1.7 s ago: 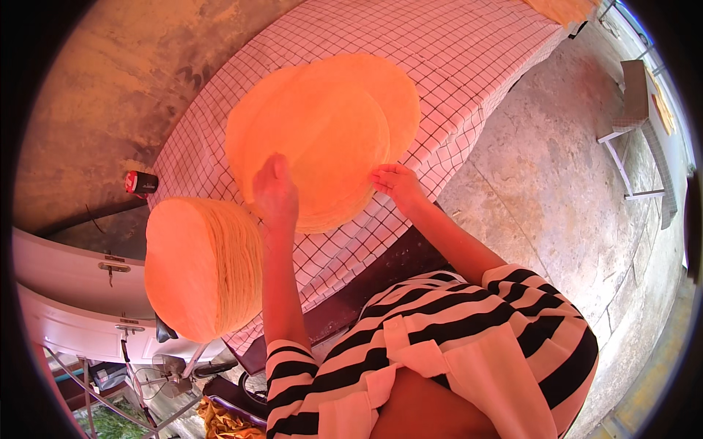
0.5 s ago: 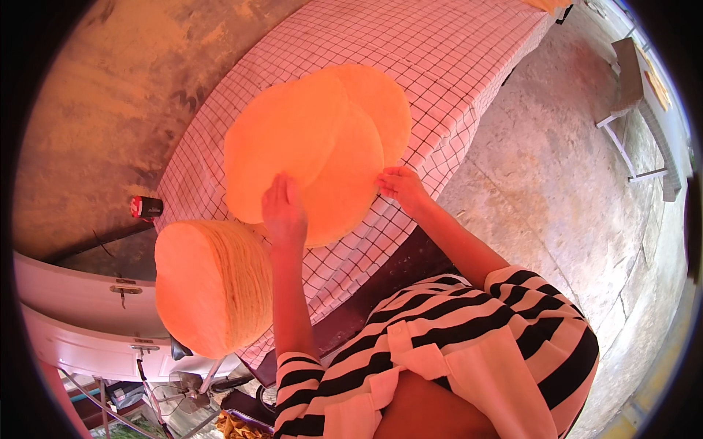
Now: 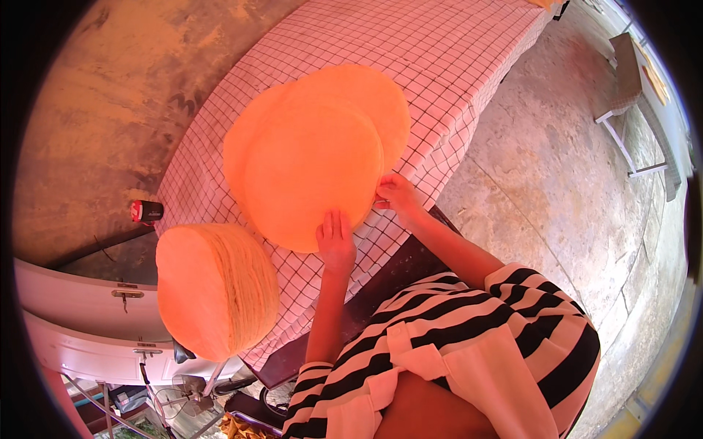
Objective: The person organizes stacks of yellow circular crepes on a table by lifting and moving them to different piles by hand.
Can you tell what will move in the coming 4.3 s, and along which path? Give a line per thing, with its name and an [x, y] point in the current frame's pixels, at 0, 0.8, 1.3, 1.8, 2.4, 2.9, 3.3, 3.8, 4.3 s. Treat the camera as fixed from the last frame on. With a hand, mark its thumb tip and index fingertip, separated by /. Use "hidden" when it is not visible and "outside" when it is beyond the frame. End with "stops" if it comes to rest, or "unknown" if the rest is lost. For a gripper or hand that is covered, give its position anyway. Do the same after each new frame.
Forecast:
thin stack of round yellow crepes: [310, 176] [305, 169] [305, 170] [305, 170] [284, 164] [309, 168] [307, 169] [283, 149] [307, 172]
left hand: [344, 228]/[341, 214] [326, 218]/[325, 204] unknown

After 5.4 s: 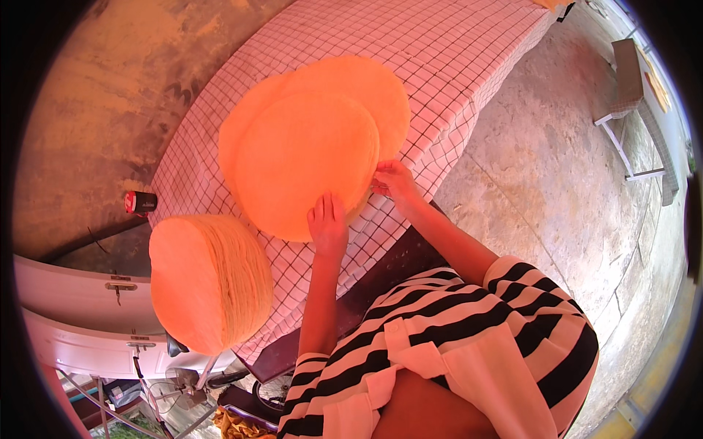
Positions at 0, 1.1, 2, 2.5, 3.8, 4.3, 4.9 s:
thin stack of round yellow crepes: [306, 165] [299, 168] [303, 168] [305, 170] [301, 168] [265, 137] [301, 166]
left hand: [337, 210]/[334, 195] [321, 220]/[319, 207] [326, 220]/[324, 208] [329, 225]/[325, 209] [331, 221]/[322, 207] [248, 189]/[243, 175] [331, 226]/[325, 211]
right hand: [376, 170]/[376, 168] [365, 186]/[363, 185] [379, 177]/[378, 176] [372, 180]/[370, 174] [366, 187]/[360, 183] [375, 185]/[376, 178] [364, 185]/[363, 181]

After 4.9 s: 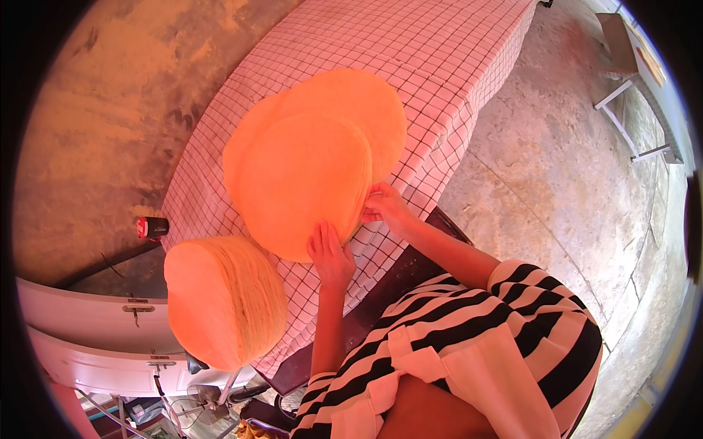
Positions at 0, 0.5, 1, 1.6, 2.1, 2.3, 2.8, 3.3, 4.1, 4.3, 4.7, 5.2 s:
thin stack of round yellow crepes: [303, 184] [287, 172] [351, 197] [380, 187] [379, 182] [379, 182] [379, 178] [360, 191] [205, 304] stops
left hand: [337, 240]/[330, 226] [290, 227]/[288, 214] [341, 269]/[322, 253] [330, 255]/[339, 254] [314, 210]/[312, 221] [317, 214]/[307, 221] [309, 196]/[307, 201] [283, 216]/[282, 212] [192, 350]/[193, 347] [194, 345]/[195, 342] [195, 347]/[196, 346] [217, 379]/[217, 365]
right hand: [365, 198]/[365, 193] [405, 156]/[395, 161] [416, 187]/[420, 178] [452, 167]/[446, 159] [444, 169]/[447, 161] [444, 173]/[445, 165] [440, 168]/[443, 162] [436, 156]/[433, 139] [198, 256]/[199, 241] [208, 252]/[213, 235] [211, 256]/[216, 245] [162, 239]/[166, 223]

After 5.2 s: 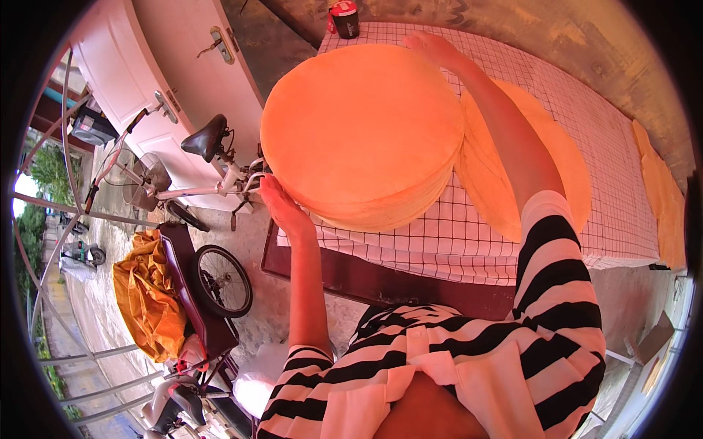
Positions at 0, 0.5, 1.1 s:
right hand: [402, 42]/[407, 40] [389, 57]/[390, 60] [392, 55]/[400, 52]

